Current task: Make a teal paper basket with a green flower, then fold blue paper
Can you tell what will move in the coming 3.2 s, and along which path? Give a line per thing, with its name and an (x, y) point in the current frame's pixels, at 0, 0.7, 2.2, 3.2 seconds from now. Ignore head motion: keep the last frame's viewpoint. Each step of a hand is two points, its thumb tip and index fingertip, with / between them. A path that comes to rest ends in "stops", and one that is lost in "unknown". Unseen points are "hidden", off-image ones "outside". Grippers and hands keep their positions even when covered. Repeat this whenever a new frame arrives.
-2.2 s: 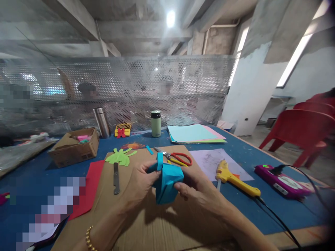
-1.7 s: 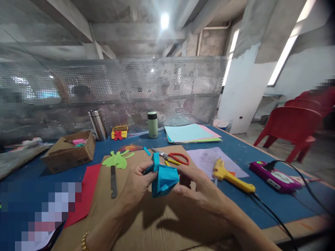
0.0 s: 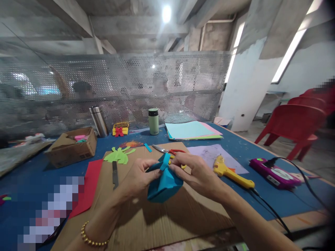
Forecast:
teal paper basket: (165, 182) (158, 168) (162, 157) (163, 165)
left hand: (169, 173)/(168, 173) (159, 157)/(159, 153) (162, 163)/(166, 160) (160, 161)/(165, 157)
right hand: (170, 165)/(175, 174) (162, 177)/(158, 165) (163, 167)/(164, 158) (161, 173)/(162, 154)

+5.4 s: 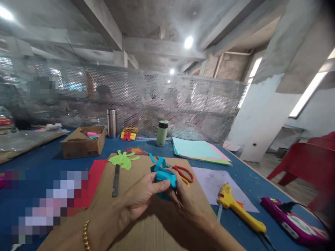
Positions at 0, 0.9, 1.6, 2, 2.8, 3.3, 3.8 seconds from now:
left hand: (173, 181)/(173, 183) (176, 184)/(175, 183) (173, 180)/(172, 184) (172, 177)/(170, 182) (173, 177)/(171, 180) (171, 176)/(169, 178) (172, 175)/(170, 177)

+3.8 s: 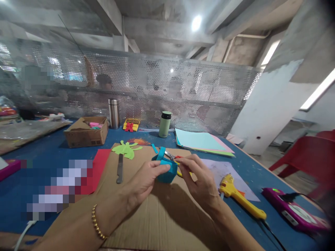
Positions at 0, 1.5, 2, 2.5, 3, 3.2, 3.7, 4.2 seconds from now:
left hand: (176, 165)/(173, 167) (178, 173)/(175, 177) (174, 168)/(174, 173) (178, 170)/(176, 179) (172, 163)/(170, 171) (173, 163)/(170, 169) (174, 163)/(171, 170) (177, 166)/(173, 173)
right hand: (182, 166)/(176, 163) (187, 172)/(185, 177) (184, 167)/(180, 169) (181, 171)/(181, 177) (186, 169)/(179, 170) (182, 177)/(169, 172) (183, 178)/(169, 174) (168, 179)/(168, 157)

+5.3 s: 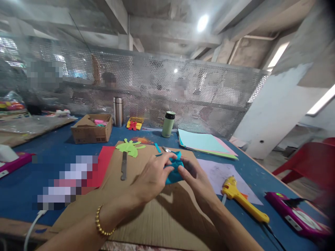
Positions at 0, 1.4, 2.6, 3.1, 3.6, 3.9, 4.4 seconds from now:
teal paper basket: (173, 169) (176, 165) (168, 172) (168, 172) (167, 172) (166, 168) (170, 170)
left hand: (171, 166)/(177, 158) (172, 157)/(169, 146) (168, 161)/(170, 157) (167, 161)/(170, 157) (166, 161)/(170, 157) (165, 157)/(167, 154) (172, 158)/(171, 156)

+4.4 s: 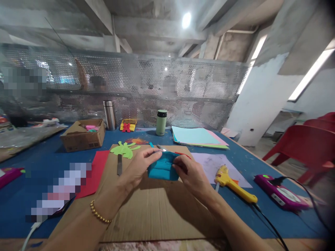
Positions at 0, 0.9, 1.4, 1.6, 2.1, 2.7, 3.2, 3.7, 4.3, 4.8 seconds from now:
yellow hot glue gun: (232, 183) (232, 183) (232, 183) (232, 183) (232, 183) (227, 181) (214, 177) (194, 174) stops
left hand: (164, 155)/(164, 153) (159, 158)/(162, 150) (162, 160)/(164, 152) (160, 160)/(163, 152) (161, 159)/(161, 152) (155, 157)/(157, 150) (155, 158)/(159, 151) (156, 158)/(162, 152) stops
right hand: (175, 165)/(174, 165) (178, 159)/(173, 157) (178, 161)/(178, 167) (181, 157)/(178, 161) (244, 170)/(239, 171) (222, 183)/(229, 184) (221, 189)/(216, 190) (201, 183)/(193, 182) (200, 180)/(196, 185) (201, 180)/(197, 184)

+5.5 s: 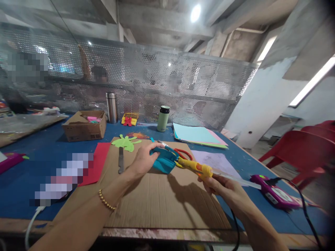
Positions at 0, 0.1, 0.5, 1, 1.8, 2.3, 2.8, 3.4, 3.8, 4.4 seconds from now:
teal paper basket: (164, 160) (164, 159) (164, 159) (167, 158) (168, 161) (168, 162) (168, 163) (168, 161) (166, 159) (168, 167)
yellow hot glue gun: (198, 169) (204, 170) (224, 173) (239, 184) stops
left hand: (158, 153)/(165, 147) (158, 153)/(165, 147) (158, 152)/(164, 146) (162, 150)/(165, 144) (165, 153)/(168, 147) (166, 153)/(168, 147) (165, 154)/(168, 148) (163, 153)/(166, 145) (163, 153)/(164, 145) (164, 156)/(170, 151)

